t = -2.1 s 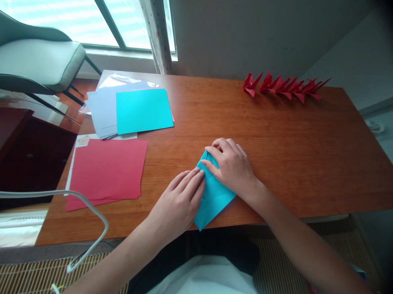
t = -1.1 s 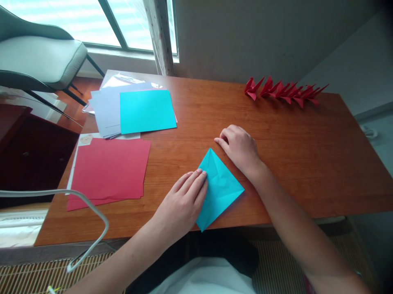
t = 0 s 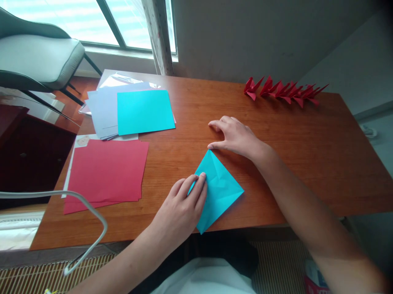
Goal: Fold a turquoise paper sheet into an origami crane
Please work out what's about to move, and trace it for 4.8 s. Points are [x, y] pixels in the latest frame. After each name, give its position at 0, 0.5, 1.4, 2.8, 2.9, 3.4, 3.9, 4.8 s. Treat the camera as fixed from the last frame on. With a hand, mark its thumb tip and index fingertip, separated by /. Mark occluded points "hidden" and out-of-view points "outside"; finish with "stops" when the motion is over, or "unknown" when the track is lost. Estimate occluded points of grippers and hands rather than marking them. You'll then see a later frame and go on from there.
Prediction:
creased turquoise paper sheet: [213, 191] [212, 192] [204, 202] [210, 202] [207, 202] [213, 198] [215, 193] [214, 195]
left hand: [200, 200]/[207, 184] [200, 199]/[206, 184] [181, 183]/[183, 186] [190, 203]/[186, 189] [186, 200]/[183, 188] [200, 206]/[196, 190] [204, 205]/[194, 181] [204, 204]/[196, 185]
right hand: [209, 147]/[210, 128] [199, 170]/[193, 141] [229, 188]/[230, 174] [232, 204]/[230, 180] [241, 206]/[235, 185] [227, 203]/[225, 194] [228, 205]/[228, 187] unknown

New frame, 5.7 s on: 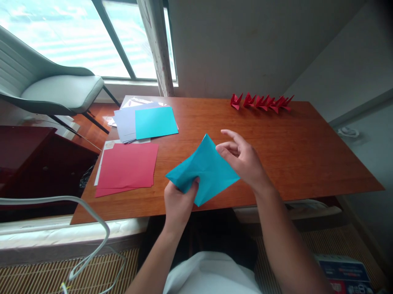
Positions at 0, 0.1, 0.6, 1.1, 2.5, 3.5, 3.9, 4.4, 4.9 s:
creased turquoise paper sheet: [204, 171] [199, 169] [203, 172] [210, 179] [210, 186] [210, 182] [211, 180] [214, 170] [218, 176]
left hand: [200, 178]/[193, 173] [197, 176]/[189, 170] [194, 174]/[190, 171] [185, 175]/[180, 165] [184, 186]/[184, 166] [183, 178]/[183, 171] [184, 172]/[184, 166] [188, 171]/[188, 165] [184, 176]/[188, 175]
right hand: [219, 148]/[219, 133] [227, 154]/[223, 140] [222, 174]/[222, 163] [227, 170]/[227, 164] [228, 172]/[225, 167] [239, 208]/[229, 160] [233, 199]/[228, 157] [239, 164]/[235, 159] [245, 172]/[249, 175]

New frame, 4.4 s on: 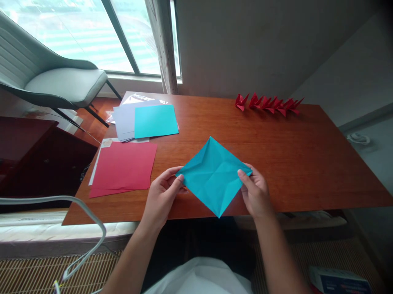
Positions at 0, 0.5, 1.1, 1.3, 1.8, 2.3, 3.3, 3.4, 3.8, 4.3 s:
creased turquoise paper sheet: [214, 176] [219, 184] [217, 185] [217, 185] [217, 185] [217, 168] [213, 185] stops
left hand: [186, 177]/[186, 169] [182, 181]/[186, 181] [181, 182]/[183, 183] [181, 182]/[182, 183] [182, 181]/[182, 182] [179, 175]/[179, 172] [197, 202]/[195, 170] [198, 204]/[197, 174] [203, 199]/[199, 166] [197, 190]/[195, 165]
right hand: [241, 171]/[238, 165] [248, 181]/[252, 185] [248, 181]/[253, 184] [248, 181]/[252, 185] [248, 180]/[252, 183] [248, 172]/[247, 166] [240, 169]/[239, 165] [239, 169]/[239, 165] [238, 170]/[237, 166] [247, 217]/[235, 161]

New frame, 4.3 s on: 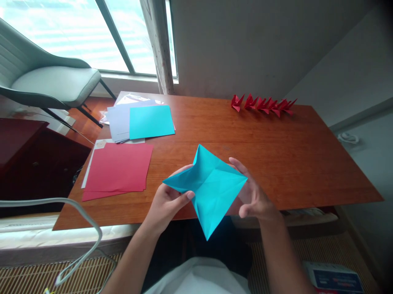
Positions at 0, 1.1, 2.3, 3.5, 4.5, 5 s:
left hand: [193, 190]/[191, 166] [198, 194]/[194, 167] [201, 195]/[196, 169] [198, 197]/[199, 170] [196, 201]/[200, 179] [196, 197]/[196, 174]
right hand: [242, 217]/[230, 161] [221, 216]/[222, 159] [211, 196]/[212, 168] [210, 197]/[211, 166] [212, 201]/[209, 178] [217, 195]/[212, 171]

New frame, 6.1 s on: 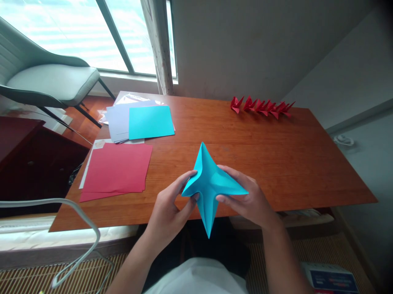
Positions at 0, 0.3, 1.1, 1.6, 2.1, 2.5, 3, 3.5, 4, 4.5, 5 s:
left hand: [197, 195]/[196, 173] [196, 195]/[197, 174] [195, 198]/[197, 175] [194, 200]/[197, 175] [195, 201]/[197, 175] [195, 201]/[197, 176] [195, 202]/[199, 176] [197, 201]/[199, 176] [195, 198]/[196, 176] [193, 201]/[192, 173] [192, 199]/[189, 175]
right hand: [217, 199]/[217, 170] [215, 201]/[214, 174] [216, 196]/[215, 172] [220, 192]/[221, 184] [219, 193]/[219, 175] [219, 196]/[218, 174] [219, 200]/[219, 172] [219, 195]/[219, 175] [216, 193]/[216, 174] [216, 193]/[216, 170] [220, 191]/[218, 175]

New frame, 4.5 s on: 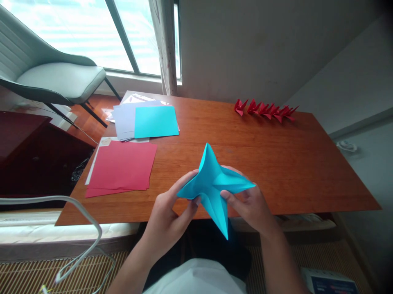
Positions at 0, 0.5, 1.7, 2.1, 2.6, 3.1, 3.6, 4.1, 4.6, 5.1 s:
left hand: [198, 200]/[197, 173] [197, 198]/[193, 174] [201, 198]/[202, 184] [204, 198]/[205, 180] [201, 191]/[204, 181] [196, 188]/[198, 182] [198, 189]/[197, 180] [200, 193]/[202, 181] [202, 196]/[206, 184] [203, 202]/[207, 182]
right hand: [221, 193]/[220, 170] [224, 191]/[222, 175] [216, 195]/[218, 179] [216, 191]/[219, 180] [211, 197]/[215, 179] [211, 201]/[210, 178] [212, 202]/[214, 176] [216, 199]/[211, 180] [218, 196]/[214, 183] [216, 194]/[215, 182]

